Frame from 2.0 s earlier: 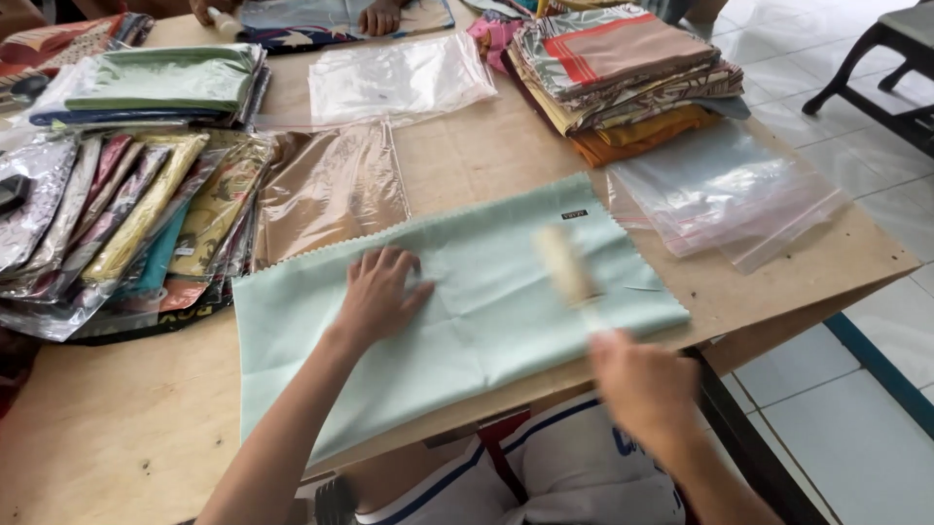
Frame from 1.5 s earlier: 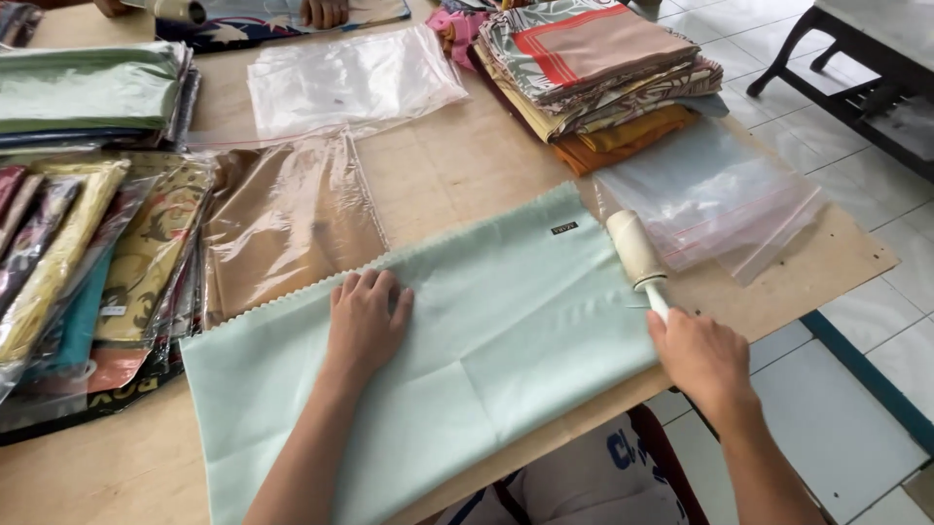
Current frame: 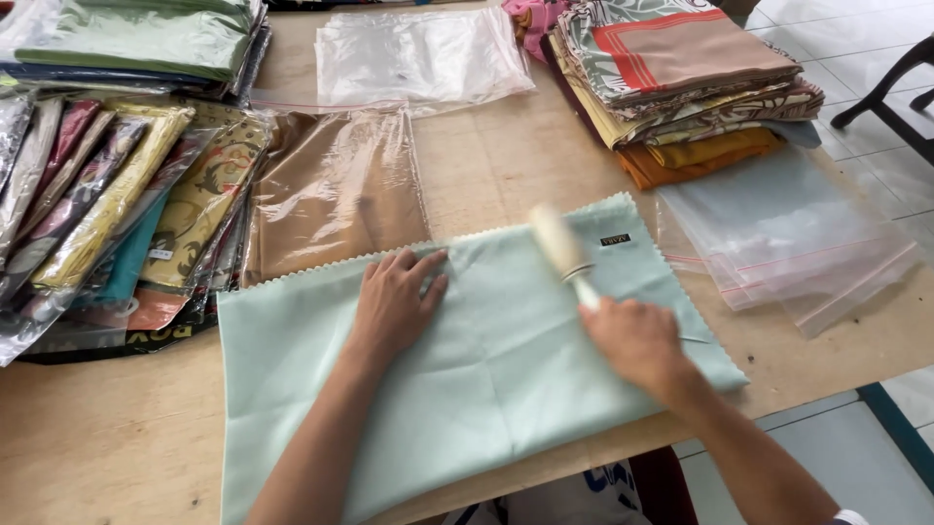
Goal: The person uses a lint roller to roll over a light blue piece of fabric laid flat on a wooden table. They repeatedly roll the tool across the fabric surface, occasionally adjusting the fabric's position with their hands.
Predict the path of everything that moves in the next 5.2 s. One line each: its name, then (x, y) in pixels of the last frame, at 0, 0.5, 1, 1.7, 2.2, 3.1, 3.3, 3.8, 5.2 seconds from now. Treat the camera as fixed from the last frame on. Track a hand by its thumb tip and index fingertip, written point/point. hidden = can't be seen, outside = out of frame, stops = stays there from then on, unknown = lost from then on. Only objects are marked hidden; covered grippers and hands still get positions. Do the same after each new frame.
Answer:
white lint roller: (566, 255) (503, 279) (670, 228) (705, 278) (646, 325) (720, 376) (532, 470) (748, 371) (611, 352)
left hand: (444, 273)/(443, 257) (435, 271)/(431, 251) (435, 273)/(431, 248) (431, 280)/(435, 254) (429, 282)/(434, 251) stops
right hand: (586, 306)/(610, 327) (534, 331)/(562, 344) (668, 277)/(688, 298) (693, 332)/(715, 361) (666, 393)/(681, 427) (730, 457)/(724, 489) outside (743, 447)/(739, 488) (645, 445)/(650, 450)

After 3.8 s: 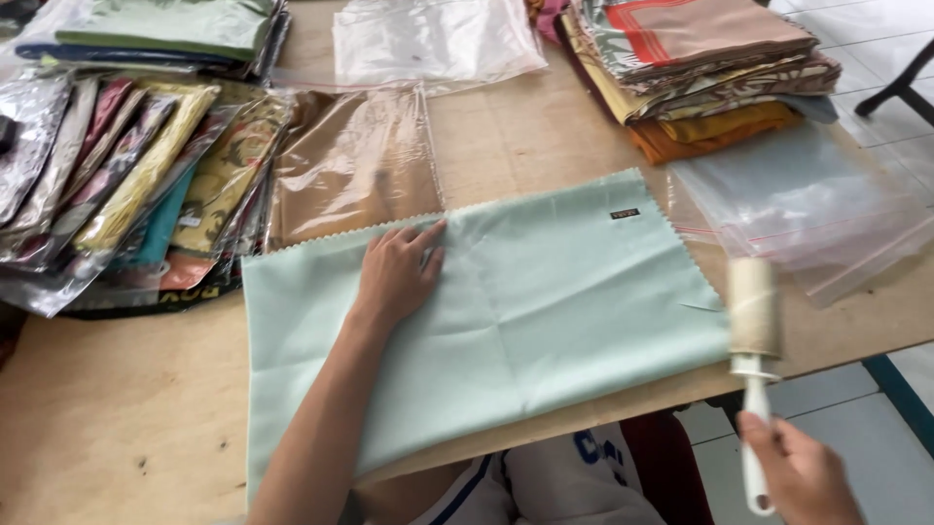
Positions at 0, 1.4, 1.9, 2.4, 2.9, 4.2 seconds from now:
white lint roller: (754, 343) (618, 320) (733, 295) (626, 265) (533, 247) (520, 311)
left hand: (438, 251)/(443, 222) (436, 251)/(441, 223) (434, 252)/(441, 225) (431, 253)/(438, 227) (432, 249)/(436, 226) (512, 289)/(483, 214)
right hand: (747, 416)/(742, 457) (648, 408)/(654, 416) (727, 355)/(751, 408) (640, 331)/(665, 361) (560, 304)/(586, 320) (553, 374)/(585, 403)

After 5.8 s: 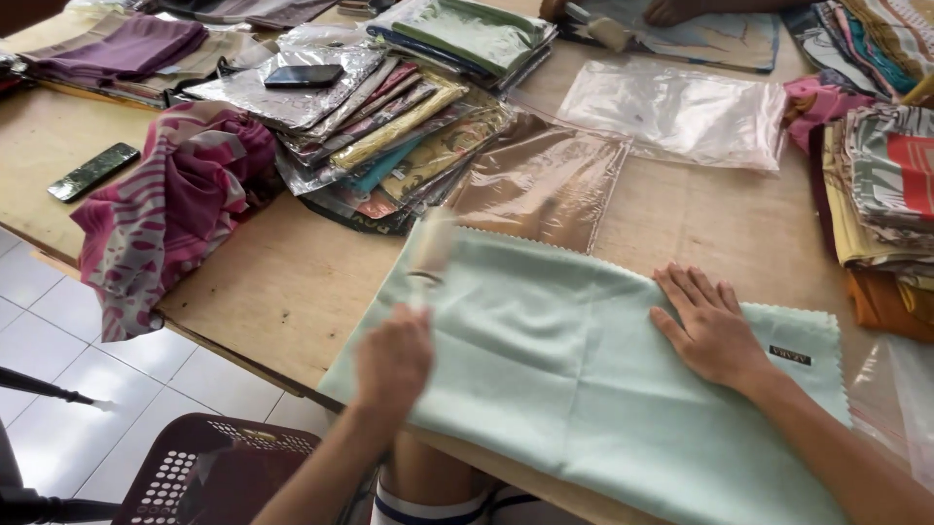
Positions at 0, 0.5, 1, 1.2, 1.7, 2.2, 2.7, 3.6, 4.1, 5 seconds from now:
white lint roller: (429, 260) (446, 286) (545, 367) (437, 319) (512, 352) (386, 253) (473, 239) (434, 353) (557, 433) (460, 417)
left hand: (426, 312)/(410, 329) (436, 341)/(424, 358) (522, 430)/(494, 442) (423, 377)/(404, 392) (485, 417)/(456, 433) (385, 321)/(362, 344) (446, 282)/(430, 288) (413, 418)/(391, 432) (511, 504)/(478, 491) (416, 504)/(388, 516)

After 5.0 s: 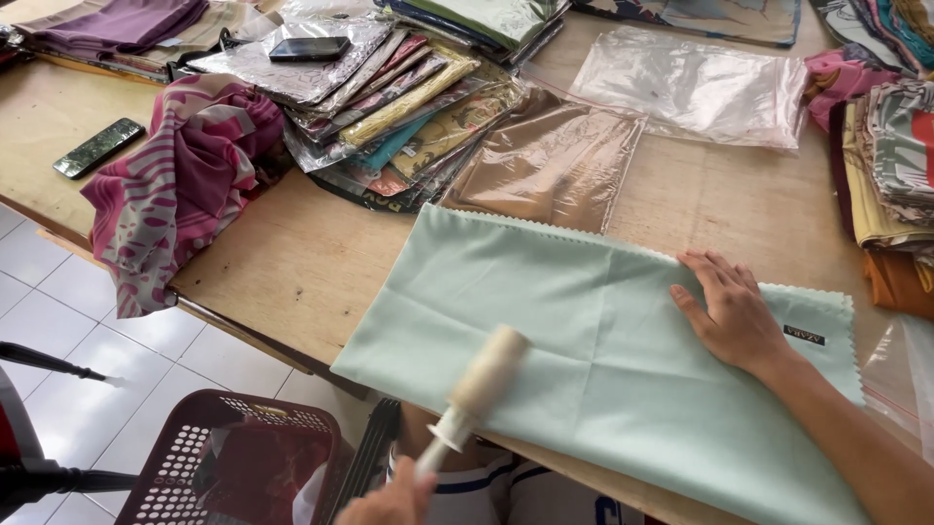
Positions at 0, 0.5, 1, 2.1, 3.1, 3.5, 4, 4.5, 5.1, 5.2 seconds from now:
white lint roller: (476, 391) (478, 349) (331, 290) (371, 241) (368, 228) (469, 292) (413, 280) (447, 242) (471, 281) (492, 239)
left hand: (434, 474)/(406, 484) (426, 436)/(405, 448) (319, 372)/(297, 394) (368, 308)/(354, 332) (361, 327)/(358, 352) (439, 389)/(428, 408) (451, 352)/(440, 346) (411, 341)/(389, 310) (427, 345)/(368, 296) (428, 345)/(368, 297)
right hand: (677, 292)/(680, 259) (678, 292)/(682, 260) (679, 291)/(681, 259) (680, 288)/(686, 261) (669, 307)/(666, 277) (481, 285)/(472, 230) (401, 323)/(414, 338) (487, 257)/(478, 237) (520, 299)/(501, 274) (531, 257)/(523, 238)

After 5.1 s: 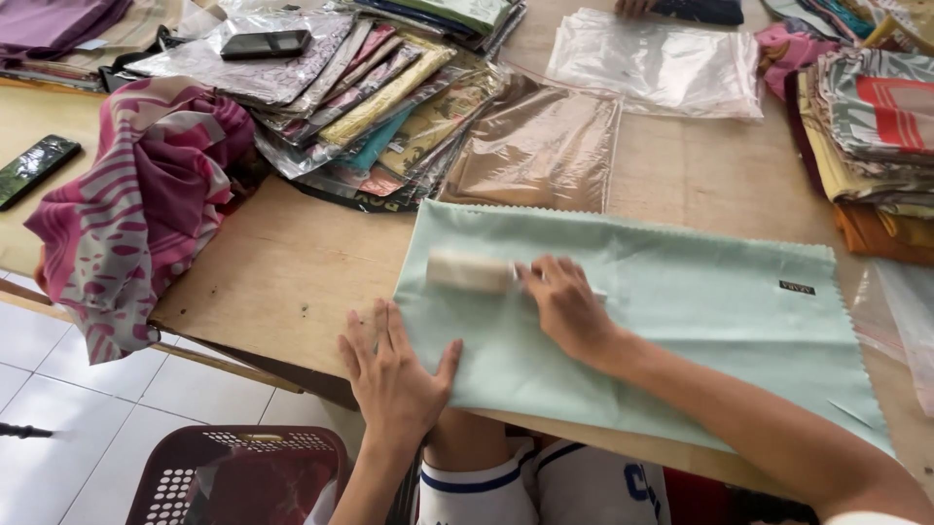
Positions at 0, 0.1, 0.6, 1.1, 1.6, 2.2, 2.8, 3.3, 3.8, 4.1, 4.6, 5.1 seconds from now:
white lint roller: (486, 274) (497, 230) (529, 306) (561, 251) (596, 204) (627, 222) (671, 263) (718, 300) (740, 226) (771, 319) (836, 284) (867, 260)
left hand: (457, 344)/(386, 303) (458, 345)/(386, 304) (476, 356)/(384, 303) (475, 357)/(386, 303) (477, 355)/(389, 304) (476, 355)/(390, 302) (472, 356)/(386, 304) (506, 368)/(482, 319) (709, 492)/(758, 432) (708, 495)/(768, 458) (742, 513)/(773, 449) outside/(884, 489)
right hand: (537, 286)/(516, 263) (539, 244)/(528, 225) (581, 314)/(565, 294) (604, 268)/(603, 254) (636, 229)/(631, 216) (670, 239)/(664, 229) (722, 282)/(714, 271) (779, 319)/(770, 299) (783, 257)/(782, 238) (836, 333)/(820, 315) (885, 320)/(893, 303) (894, 309)/(905, 298)

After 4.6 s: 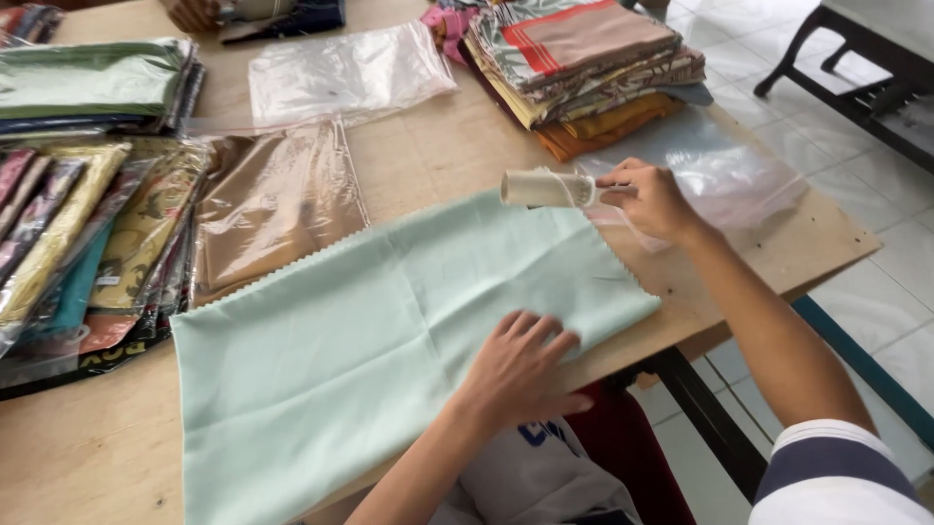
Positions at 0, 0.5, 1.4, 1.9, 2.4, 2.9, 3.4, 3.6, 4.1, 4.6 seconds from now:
white lint roller: (559, 190) (572, 159) (609, 299) (563, 362) (500, 389) (449, 370) (412, 327) (426, 454) (334, 437) (276, 448)
left hand: (582, 406)/(576, 342) (639, 378)/(649, 321) (411, 305)/(415, 268) (403, 297)/(405, 269) (397, 296)/(400, 266) (387, 293)/(393, 265) (253, 330)/(236, 286) (199, 360)/(144, 308) (191, 359)/(122, 315) (171, 366)/(99, 334)
right hand: (598, 199)/(595, 184) (605, 185)/(606, 174) (653, 282)/(633, 264) (594, 323)/(585, 328) (537, 343)/(529, 357) (497, 346)/(485, 351) (461, 327)/(455, 316) (468, 412)/(447, 413) (392, 418)/(364, 406) (345, 424)/(315, 420)

